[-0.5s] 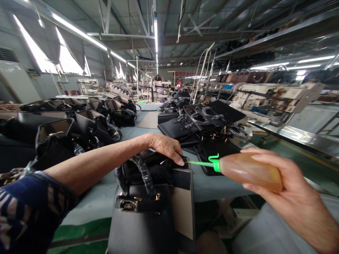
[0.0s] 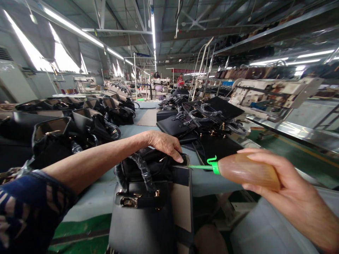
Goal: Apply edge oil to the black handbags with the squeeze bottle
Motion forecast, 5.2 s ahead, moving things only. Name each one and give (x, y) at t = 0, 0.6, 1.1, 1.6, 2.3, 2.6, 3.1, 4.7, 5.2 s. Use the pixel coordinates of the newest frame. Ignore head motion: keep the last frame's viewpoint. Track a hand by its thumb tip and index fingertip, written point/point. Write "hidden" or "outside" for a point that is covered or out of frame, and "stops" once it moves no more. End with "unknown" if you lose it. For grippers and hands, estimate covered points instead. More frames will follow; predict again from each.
amber squeeze bottle with green nozzle: (247, 171) (248, 177) (248, 186) (249, 195) (248, 206) (250, 213) (253, 223) (241, 197) (235, 195)
black handbag with beige lining and wrapped handles: (151, 202) (151, 203) (152, 206) (152, 207) (153, 205) (153, 205) (154, 205) (160, 171) (155, 172)
left hand: (183, 164)/(173, 164) (183, 163)/(175, 165) (183, 163)/(175, 165) (182, 163)/(174, 163) (182, 163)/(171, 162) (182, 162)/(172, 162) (182, 163)/(171, 162) (193, 153)/(182, 152) (186, 163)/(178, 161)
right hand: (245, 181)/(249, 160) (245, 185)/(246, 163) (245, 193)/(245, 171) (248, 205)/(247, 183) (249, 215)/(244, 192) (250, 221)/(245, 199) (253, 235)/(248, 205) (242, 198)/(242, 183) (233, 195)/(239, 184)

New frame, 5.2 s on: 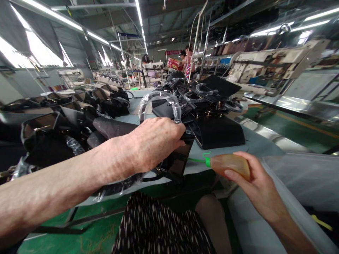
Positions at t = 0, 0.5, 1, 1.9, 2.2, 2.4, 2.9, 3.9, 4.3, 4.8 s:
amber squeeze bottle with green nozzle: (229, 167) (226, 170) (225, 174) (225, 178) (225, 179) (225, 181) (224, 183) (222, 194) (222, 200) (223, 203)
black handbag with beige lining and wrapped handles: (149, 154) (144, 162) (139, 169) (135, 181) (135, 182) (134, 185) (134, 186) (134, 188) (135, 186) (137, 182)
left hand: (180, 142)/(172, 141) (171, 157)/(168, 154) (164, 168)/(165, 166) (159, 180)/(162, 184) (153, 182)/(161, 185) (152, 182)/(160, 187) (161, 180)/(162, 190) (164, 177)/(161, 181) (157, 175)/(158, 178) (158, 169)/(160, 170)
right hand: (227, 167)/(233, 156) (225, 171)/(229, 158) (224, 175)/(227, 162) (223, 180)/(225, 165) (222, 181)/(225, 166) (222, 181)/(224, 168) (223, 182)/(223, 170) (219, 194)/(218, 176) (219, 201)/(217, 180) (221, 204)/(218, 182)

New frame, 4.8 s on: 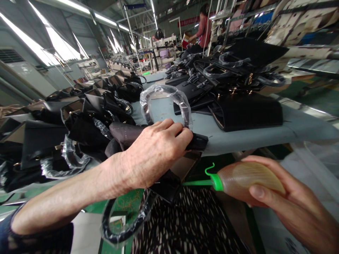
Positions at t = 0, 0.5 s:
amber squeeze bottle with green nozzle: (249, 183) (245, 189)
right hand: (247, 184)/(244, 163) (242, 189)/(239, 165)

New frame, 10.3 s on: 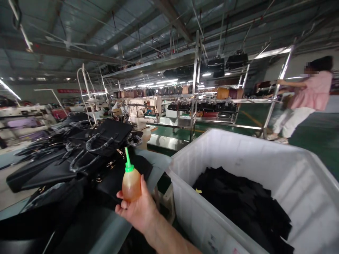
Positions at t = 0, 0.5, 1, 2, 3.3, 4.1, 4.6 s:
amber squeeze bottle with green nozzle: (131, 183) (129, 185) (117, 186) outside (5, 205) outside outside
right hand: (144, 176)/(124, 187) (136, 175)/(130, 178) (122, 175)/(106, 184) unknown

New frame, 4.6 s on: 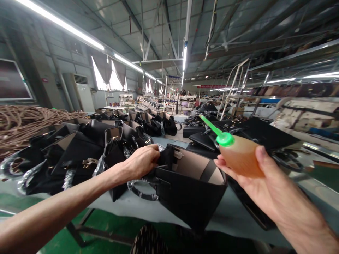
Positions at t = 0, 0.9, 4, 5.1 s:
amber squeeze bottle with green nozzle: (241, 155) (248, 159) (316, 212) (334, 248)
black handbag with beige lining and wrapped handles: (188, 189) (192, 187) (211, 197) (180, 225)
left hand: (157, 163)/(153, 167) (168, 155)/(166, 152) (203, 142)/(201, 140) (216, 192)/(211, 192)
right hand: (256, 142)/(233, 143) (260, 149)/(241, 147) outside/(302, 193) outside

